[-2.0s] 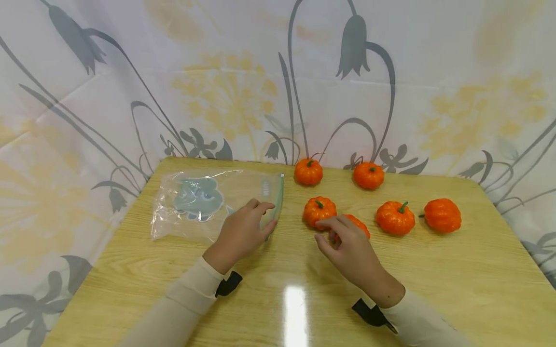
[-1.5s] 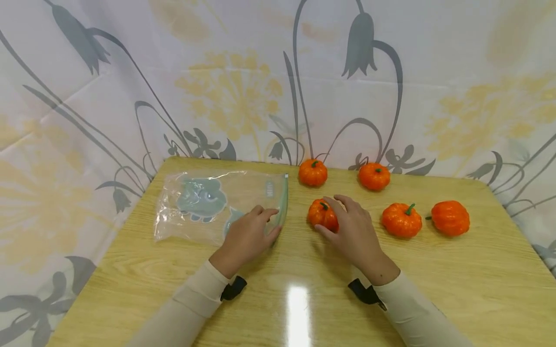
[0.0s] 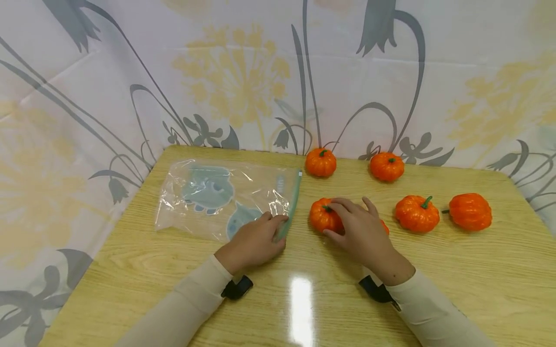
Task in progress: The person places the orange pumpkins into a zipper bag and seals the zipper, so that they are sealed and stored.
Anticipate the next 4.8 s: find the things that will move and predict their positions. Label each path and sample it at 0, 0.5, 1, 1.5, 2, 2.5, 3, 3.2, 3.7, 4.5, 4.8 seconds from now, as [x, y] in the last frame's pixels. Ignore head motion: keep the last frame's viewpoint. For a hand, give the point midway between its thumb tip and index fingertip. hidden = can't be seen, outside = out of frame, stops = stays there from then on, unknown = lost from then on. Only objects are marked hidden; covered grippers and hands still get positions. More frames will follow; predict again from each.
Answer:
clear zipper bag with blue cartoon print: [230, 200] [231, 201] [233, 202] [233, 202] [237, 204] [238, 205] [243, 206] [247, 207] [249, 212] [248, 216] [248, 218]
small orange pumpkin: [326, 216] [319, 223] [311, 229] [312, 220] [314, 214] [314, 216] [314, 217] [315, 219] [312, 222] stops
left hand: [289, 228] [289, 228] [290, 230] [290, 231] [295, 223] [295, 215] [299, 216] [302, 216] [307, 221] [312, 233] [314, 239]
right hand: [328, 219] [321, 229] [312, 232] [315, 224] [318, 217] [317, 216] [316, 219] [315, 220] [311, 223] stops

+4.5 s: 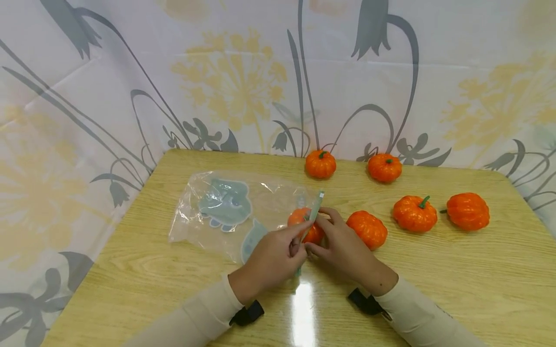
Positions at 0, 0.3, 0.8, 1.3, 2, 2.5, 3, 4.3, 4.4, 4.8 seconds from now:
small orange pumpkin: [306, 226] [306, 224] [306, 223] [306, 220] [297, 220] [293, 222] stops
left hand: [310, 234] [312, 240] [308, 249] stops
right hand: [307, 231] [309, 227] [312, 224] [317, 222] [314, 222] [312, 224] [312, 225] [346, 226] [349, 227] [353, 228]

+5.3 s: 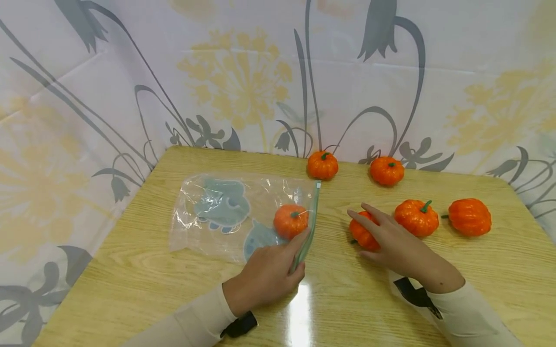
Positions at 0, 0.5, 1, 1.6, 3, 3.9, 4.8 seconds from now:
small orange pumpkin: [368, 230] [368, 230] [367, 230] [366, 231] [359, 225] [353, 225] [343, 226]
right hand: [354, 232] [355, 233] [355, 232] [354, 232] [347, 222] [344, 222] [340, 222]

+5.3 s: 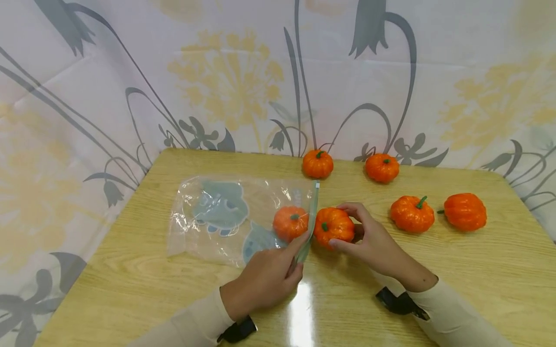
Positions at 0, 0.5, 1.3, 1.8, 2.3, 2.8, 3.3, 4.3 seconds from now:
clear zipper bag with blue cartoon print: [242, 220] [243, 220] [249, 222] [251, 223] [254, 223] [254, 224] [253, 224] [246, 226]
small orange pumpkin: [334, 228] [332, 225] [327, 227] [324, 229] [321, 229] [318, 228] [315, 226] [304, 225]
left hand: [308, 249] [310, 248] [315, 253] [316, 254] [317, 257] [319, 257] [317, 257] [315, 253]
right hand: [335, 224] [334, 220] [331, 223] [329, 225] [330, 226] [331, 226] [331, 223] [325, 230]

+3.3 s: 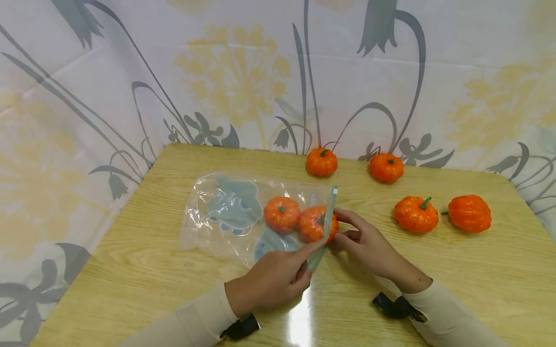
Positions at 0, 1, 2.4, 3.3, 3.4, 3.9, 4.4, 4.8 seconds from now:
clear zipper bag with blue cartoon print: [257, 221] [250, 223] [244, 222] stops
small orange pumpkin: [318, 225] [308, 223] [296, 224] stops
right hand: [335, 222] [328, 228] [338, 211] [336, 171] [334, 169] [328, 161] [323, 159] [322, 159]

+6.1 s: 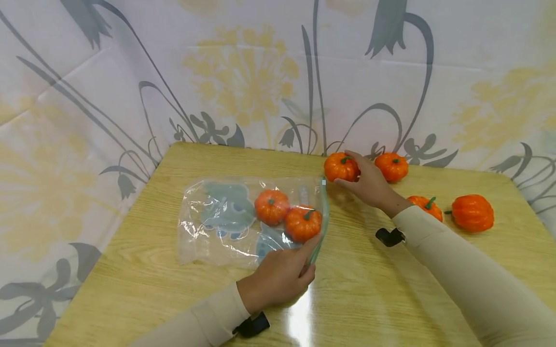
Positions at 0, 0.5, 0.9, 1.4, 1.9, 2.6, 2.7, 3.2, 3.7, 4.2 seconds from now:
small orange pumpkin: [341, 168] [344, 177] [348, 186] [349, 199] [348, 204] [345, 210] [346, 211] [346, 211] [345, 214] [342, 219]
left hand: [320, 250] [320, 250] [320, 250] [320, 251] [319, 250] [317, 246] [316, 245] [314, 245] [314, 241] [316, 239]
right hand: [342, 166] [346, 173] [348, 184] [350, 195] [350, 202] [347, 209] [348, 208] [348, 209] [346, 212] [342, 217]

